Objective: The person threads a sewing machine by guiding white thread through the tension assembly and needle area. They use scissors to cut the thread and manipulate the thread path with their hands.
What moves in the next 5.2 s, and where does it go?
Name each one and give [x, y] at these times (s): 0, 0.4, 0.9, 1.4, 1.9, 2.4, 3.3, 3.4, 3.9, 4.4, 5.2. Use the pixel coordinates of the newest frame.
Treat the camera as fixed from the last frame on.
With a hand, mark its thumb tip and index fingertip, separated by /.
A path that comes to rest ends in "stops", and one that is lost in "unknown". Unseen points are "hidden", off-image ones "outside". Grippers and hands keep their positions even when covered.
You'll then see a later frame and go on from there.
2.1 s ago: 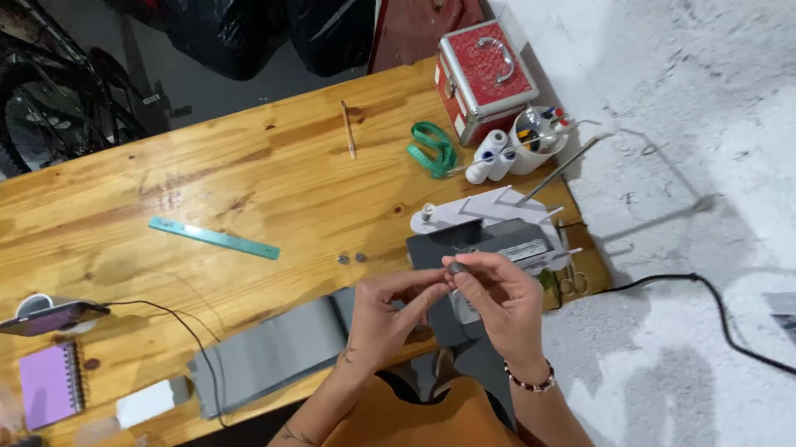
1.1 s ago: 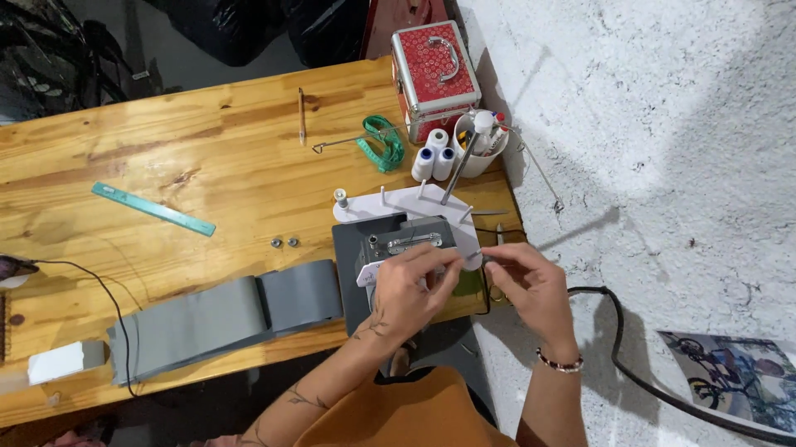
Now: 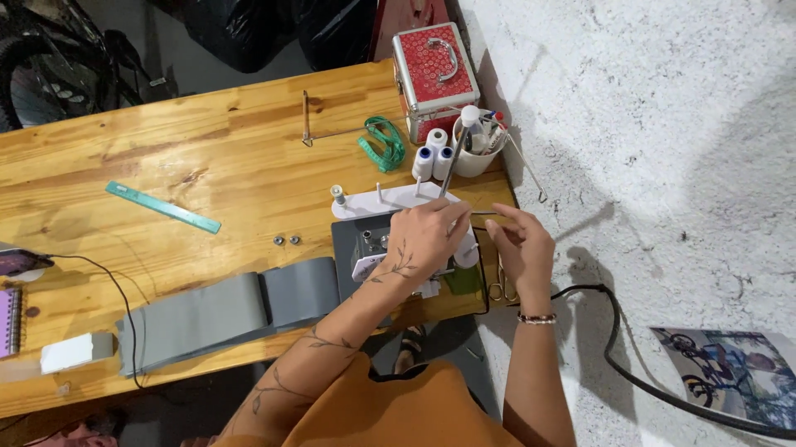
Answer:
left hand: [466, 212]/[467, 213] [467, 208]/[470, 205] [465, 211]/[471, 208] [488, 199]/[499, 196] [499, 232]/[508, 228] [510, 203]/[496, 188] [489, 131]/[507, 150] [480, 123]/[500, 143] [482, 151]/[486, 142] [489, 156]/[491, 135] [483, 177]/[486, 173]
right hand: [490, 221]/[495, 207] [472, 220]/[478, 202] [478, 214]/[484, 201] [514, 219]/[519, 209] [509, 232]/[509, 229] [547, 230]/[549, 232] [539, 159]/[539, 155] [532, 147]/[529, 143] [527, 129]/[525, 126] [525, 127]/[523, 122] [510, 193]/[492, 190]

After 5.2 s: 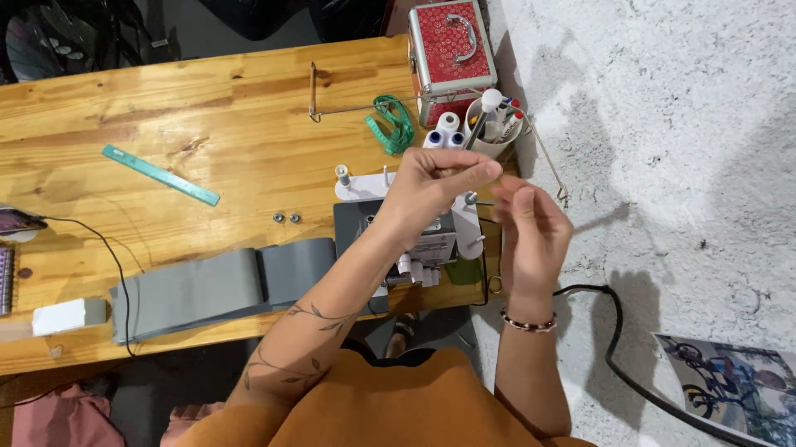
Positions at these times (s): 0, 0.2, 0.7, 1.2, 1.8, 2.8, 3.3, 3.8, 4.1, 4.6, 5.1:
left hand: [499, 168]/[502, 163] [503, 185]/[503, 181] [434, 139]/[470, 164] [462, 139]/[495, 163] [541, 285]/[573, 264] [505, 209]/[505, 223] [507, 228]/[503, 237] [490, 224]/[496, 217] [479, 210]/[491, 208] [479, 218]/[483, 216] [475, 219]/[474, 212]
right hand: [525, 186]/[505, 182] [521, 178]/[492, 170] [469, 221]/[471, 218] [456, 220]/[456, 215] [553, 293]/[550, 281] [504, 226]/[506, 222] [525, 213]/[517, 217] [519, 208]/[504, 215] [504, 207]/[488, 216] [478, 229]/[499, 225] [483, 217]/[486, 216]

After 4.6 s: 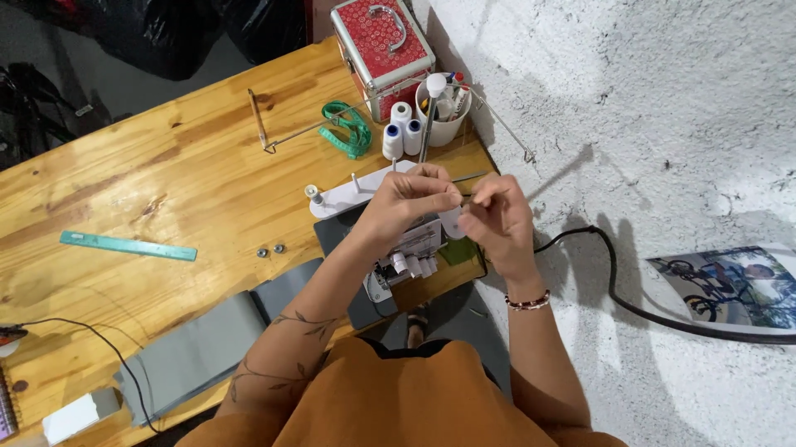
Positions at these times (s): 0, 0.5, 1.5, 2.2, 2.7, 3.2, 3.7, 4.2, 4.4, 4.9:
metal scissors: [486, 255] [486, 255] [486, 255] [498, 234] [512, 264] [500, 250] [492, 246] [493, 242] stops
left hand: [459, 200]/[461, 196] [455, 201]/[452, 195] [445, 179]/[445, 180] [480, 184]/[480, 188] [475, 176]/[477, 178] [475, 181]/[474, 182] [465, 181]/[468, 187] [477, 185]/[478, 183] stops
right hand: [461, 210]/[479, 200] [462, 197]/[464, 196] [503, 203]/[501, 211] [503, 252]/[503, 254] [472, 274]/[474, 294] [501, 302]/[473, 295] [490, 303]/[470, 290] [484, 294]/[472, 284] [479, 290]/[474, 287] [467, 277]/[480, 290]

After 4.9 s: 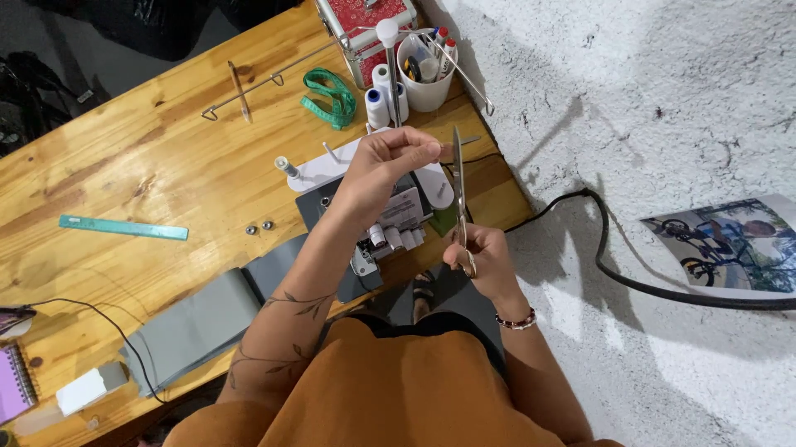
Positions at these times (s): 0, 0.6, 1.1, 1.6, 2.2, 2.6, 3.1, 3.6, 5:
metal scissors: [461, 206] [475, 190] [464, 171] stops
left hand: [441, 147]/[444, 143] [424, 144]/[424, 141] [411, 154]/[412, 152] [388, 174]/[388, 157] [348, 224]/[346, 212] [343, 233]/[342, 222] [292, 235]/[292, 228] [297, 249]/[296, 244] [189, 342]/[187, 337]
right hand: [437, 250]/[455, 263] [481, 205]/[489, 216] [430, 133]/[436, 112] [441, 116]/[441, 116] [430, 145]/[431, 145] [430, 150]/[433, 141] [453, 209]/[465, 188] [466, 190]/[467, 183] [231, 242]/[228, 229]

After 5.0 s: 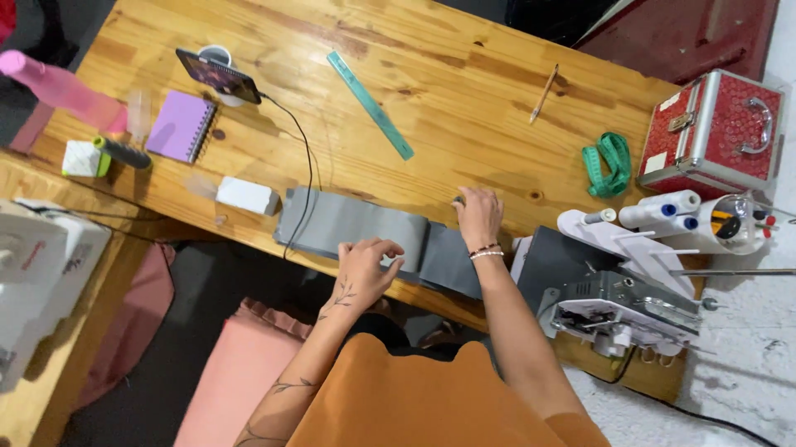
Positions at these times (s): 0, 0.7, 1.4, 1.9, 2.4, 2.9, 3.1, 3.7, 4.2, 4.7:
small metal bobbin with gray thread: [458, 200] [556, 216] [733, 229] outside outside [745, 256] [742, 256] [754, 256] stops
left hand: [400, 262]/[400, 257] [547, 225]/[547, 211] [706, 227]/[702, 221] outside [750, 254]/[749, 247] [705, 251]/[702, 250] [700, 251]/[696, 253] [714, 249]/[712, 248] [697, 259]/[704, 252] outside
right hand: [453, 202]/[459, 190] [541, 215]/[566, 209] [781, 372]/[764, 341] outside outside outside outside outside outside outside

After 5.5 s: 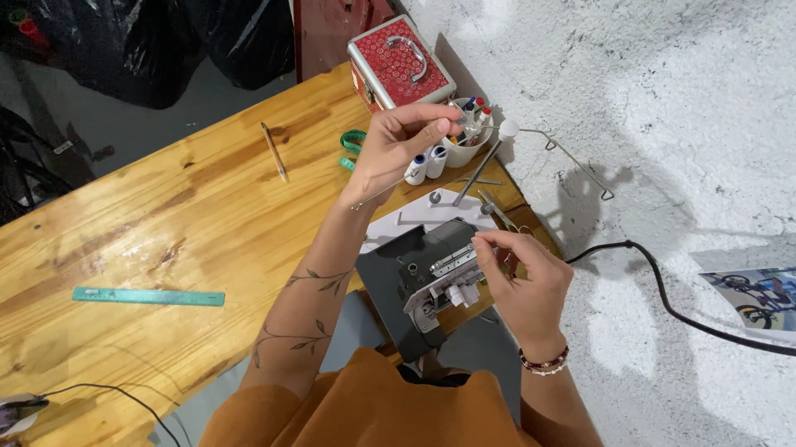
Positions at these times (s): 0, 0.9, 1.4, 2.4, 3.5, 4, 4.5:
left hand: [454, 123]/[464, 111] [454, 116]/[457, 113] [456, 113]/[462, 117] [455, 122]/[461, 129] [474, 233]/[466, 243] [492, 239]/[481, 236] [497, 253]/[498, 252]
right hand: [479, 237]/[479, 232] [475, 227]/[474, 223] [484, 229]/[483, 224] [488, 186]/[490, 175] [531, 230]/[534, 229] [557, 248]/[562, 246] [525, 249]/[523, 244]

